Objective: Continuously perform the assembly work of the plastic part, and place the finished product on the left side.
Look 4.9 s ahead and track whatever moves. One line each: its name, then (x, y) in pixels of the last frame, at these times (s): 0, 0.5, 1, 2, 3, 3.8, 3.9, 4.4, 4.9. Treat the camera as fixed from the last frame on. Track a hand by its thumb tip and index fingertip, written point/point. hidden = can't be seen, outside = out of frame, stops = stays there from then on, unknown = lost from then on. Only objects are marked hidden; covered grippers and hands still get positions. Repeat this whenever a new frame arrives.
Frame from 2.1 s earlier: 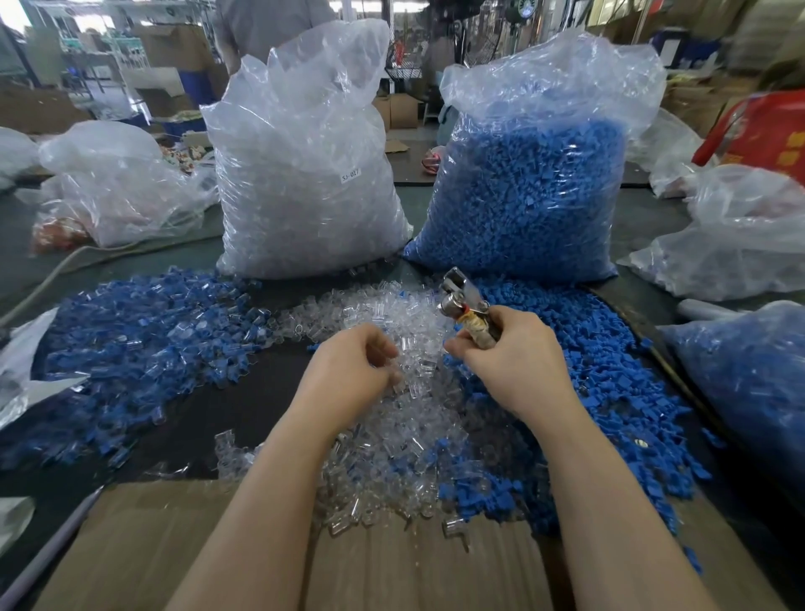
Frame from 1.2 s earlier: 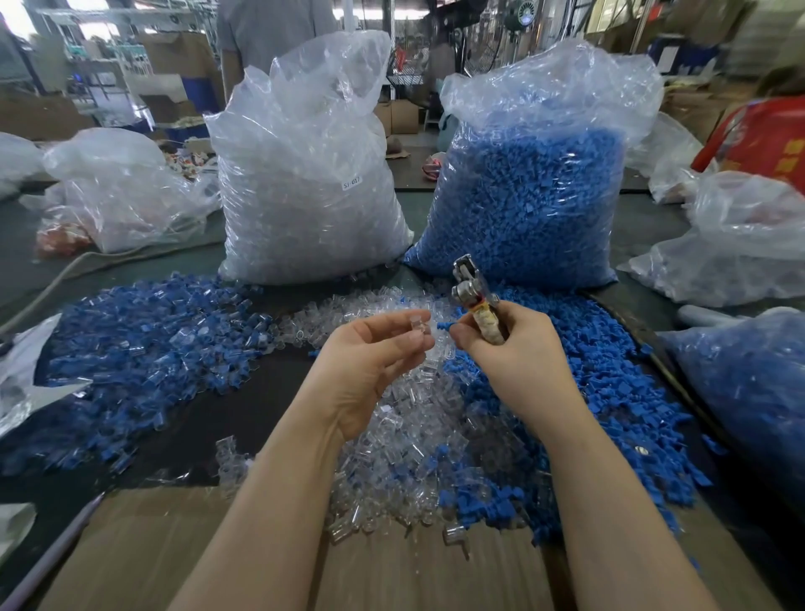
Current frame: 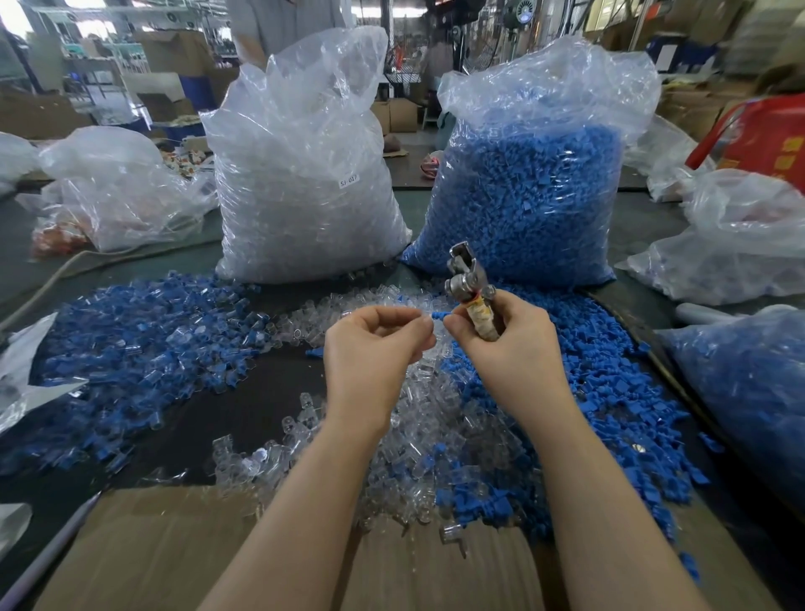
metal pliers with taped handle: (473, 294) (466, 293) (465, 306) (450, 321) (469, 358) (475, 333) (476, 323) (487, 299) (491, 295)
small blue plastic part: (439, 315) (441, 314) (428, 306) (420, 294) hidden hidden hidden hidden hidden
small clear plastic part: hidden hidden hidden hidden hidden hidden (407, 370) (423, 344) (428, 340)
left hand: (429, 323)/(420, 318) (438, 325)/(440, 317) (421, 315)/(420, 311) (414, 305)/(414, 301) (231, 302)/(234, 296) (415, 385)/(415, 371) (411, 376)/(419, 360) (447, 349)/(420, 337) (453, 348)/(423, 339)
right hand: (444, 315)/(458, 323) (445, 315)/(451, 321) (448, 335)/(444, 335) (452, 351)/(446, 352) (463, 379)/(476, 381) (460, 357)/(476, 359) (464, 350)/(471, 351) (465, 324)/(468, 323) (466, 320)/(470, 319)

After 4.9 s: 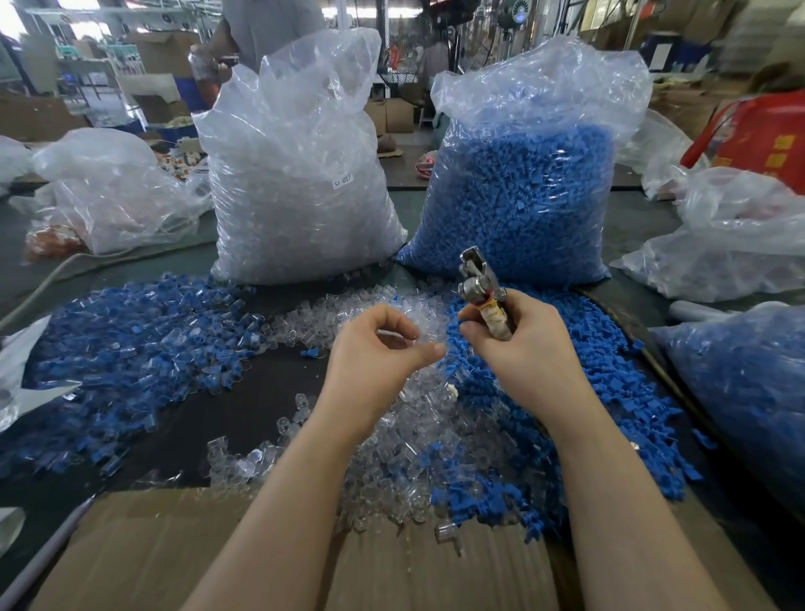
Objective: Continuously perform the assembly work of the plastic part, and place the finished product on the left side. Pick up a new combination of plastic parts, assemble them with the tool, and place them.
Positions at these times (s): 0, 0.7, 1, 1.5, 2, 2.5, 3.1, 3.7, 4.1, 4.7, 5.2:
metal pliers with taped handle: (484, 295) (483, 292) (479, 288) (474, 287) (469, 286) (466, 291) (452, 322) (452, 326) (472, 315) (467, 346) (445, 354)
small clear plastic part: (423, 340) (420, 321) (426, 318) (433, 316) (430, 314) (428, 314) (422, 308) (422, 311) hidden hidden hidden
small blue plastic part: hidden (447, 319) (442, 314) (439, 311) (437, 310) (428, 308) (422, 300) (422, 304) (304, 289) hidden hidden
left hand: (447, 348)/(417, 340) (432, 326)/(417, 320) (427, 322)/(418, 317) (437, 322)/(431, 319) (440, 318)/(432, 317) (423, 317)/(421, 317) (418, 312)/(419, 310) (419, 314)/(420, 313) (309, 295)/(310, 292) (162, 346)/(174, 334) (409, 381)/(405, 368)
right hand: (460, 320)/(463, 319) (452, 315)/(460, 317) (449, 312)/(454, 314) (441, 310)/(451, 310) (448, 312)/(443, 315) (446, 321)/(439, 318) (435, 352)/(440, 347) (461, 356)/(444, 356) (467, 336)/(479, 346) (464, 365)/(482, 374) (442, 362)/(464, 366)

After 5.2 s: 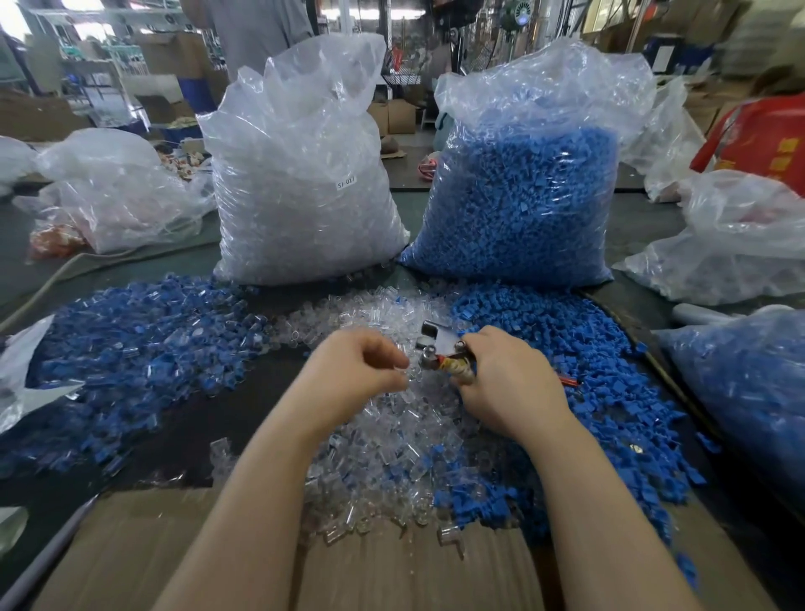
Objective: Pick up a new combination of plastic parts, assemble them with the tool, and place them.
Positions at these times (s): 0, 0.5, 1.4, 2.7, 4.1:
metal pliers with taped handle: (448, 355) (463, 330) (465, 339) (468, 296) (459, 329)
small clear plastic part: hidden hidden (410, 330) (431, 314) (428, 314)
left hand: (412, 382)/(408, 369) (412, 380)/(413, 380) (420, 337)/(406, 334) (437, 321)/(435, 312) (425, 318)/(424, 313)
right hand: (444, 363)/(467, 368) (464, 350)/(478, 356) (465, 355)/(476, 367) (441, 311)/(454, 321) (461, 358)/(451, 358)

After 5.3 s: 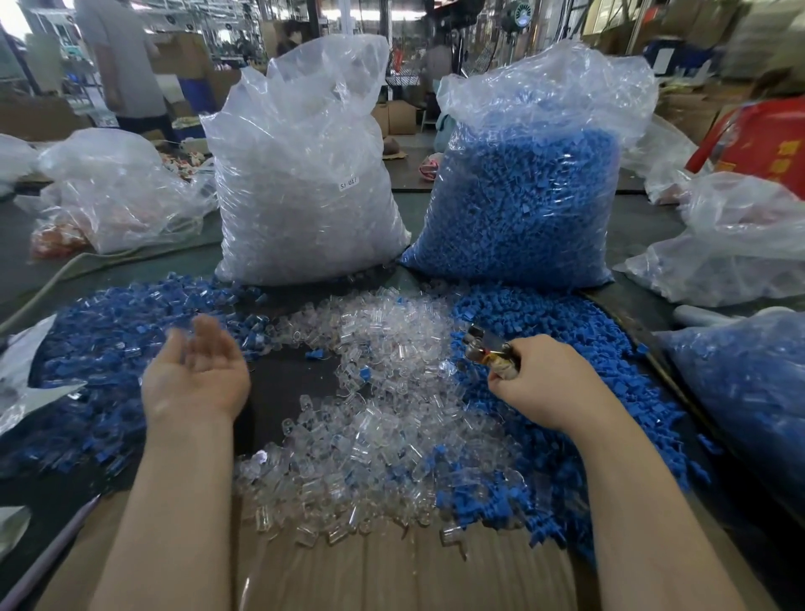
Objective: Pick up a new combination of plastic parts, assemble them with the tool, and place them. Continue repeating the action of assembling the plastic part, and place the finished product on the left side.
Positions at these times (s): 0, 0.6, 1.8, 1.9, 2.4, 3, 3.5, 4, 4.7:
metal pliers with taped handle: (491, 355) (489, 362) (499, 289) (498, 286) (496, 286) (488, 287) (477, 292) (467, 294) (461, 330)
small blue plastic part: hidden hidden hidden hidden (455, 318) (447, 316) (444, 310) (442, 312) (433, 311)
left hand: (178, 327)/(190, 321) (401, 389)/(395, 375) (438, 312)/(427, 326) (431, 306)/(421, 323) (440, 323)/(437, 316) (433, 319)/(434, 320) (441, 321)/(437, 316) (442, 321)/(439, 319) (425, 317)/(428, 319)
right hand: (490, 373)/(509, 383) (506, 383)/(514, 381) (468, 314)/(473, 320) (466, 312)/(471, 318) (462, 310)/(466, 317) (456, 310)/(462, 316) (449, 309)/(463, 317) (450, 318)/(448, 320) (443, 358)/(454, 355)

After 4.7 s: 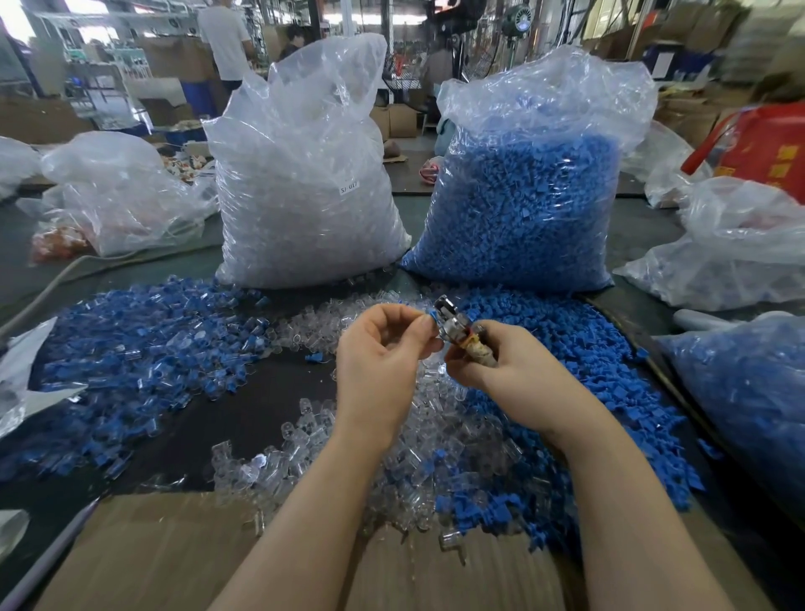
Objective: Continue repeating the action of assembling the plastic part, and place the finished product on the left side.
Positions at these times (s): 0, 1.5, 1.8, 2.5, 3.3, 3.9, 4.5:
metal pliers with taped handle: (462, 334) (515, 338) (491, 360) (478, 369) (490, 335) (485, 305) (475, 304)
small clear plastic part: hidden hidden hidden hidden (416, 351) (438, 342) (442, 337)
right hand: (444, 362)/(454, 359) (514, 360)/(526, 370) (484, 380)/(508, 386) (489, 385)/(499, 385) (492, 361)/(495, 362) (461, 334)/(463, 330) (449, 326)/(455, 330)

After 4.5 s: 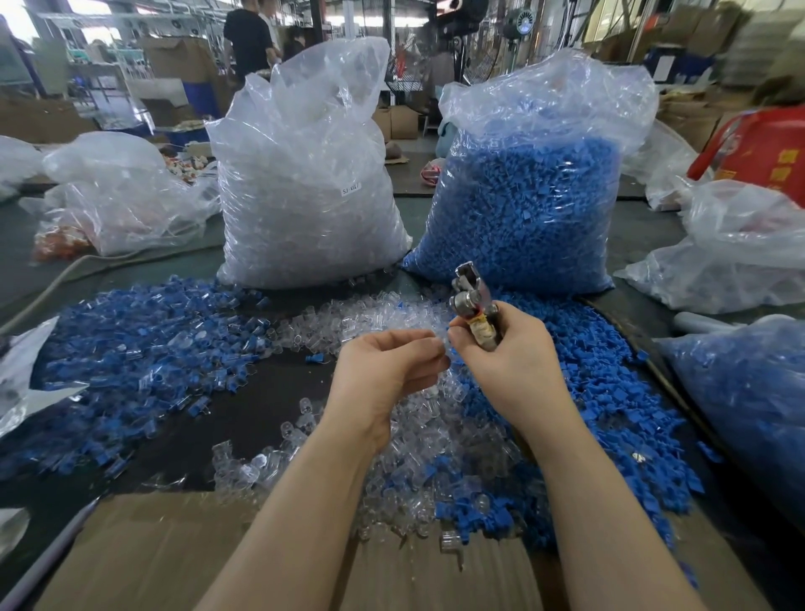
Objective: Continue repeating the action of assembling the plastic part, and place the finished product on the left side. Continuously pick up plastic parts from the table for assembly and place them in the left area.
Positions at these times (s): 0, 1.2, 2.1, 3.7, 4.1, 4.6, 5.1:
metal pliers with taped handle: (474, 306) (465, 310) (462, 337) (488, 362) (478, 372) (512, 354) (493, 351)
small clear plastic part: (441, 339) (434, 331) (432, 324) hidden hidden hidden hidden
small blue plastic part: (449, 329) (437, 329) (434, 318) hidden hidden hidden hidden
left hand: (442, 346)/(435, 337) (437, 334)/(431, 330) (427, 330)/(428, 325) (184, 323)/(206, 315) (384, 369)/(382, 358) (366, 376)/(371, 371) (432, 384)/(448, 354)
right hand: (448, 327)/(455, 332) (447, 334)/(445, 335) (450, 365)/(451, 360) (480, 384)/(506, 390) (485, 398)/(499, 400) (515, 374)/(535, 376) (485, 374)/(503, 379)

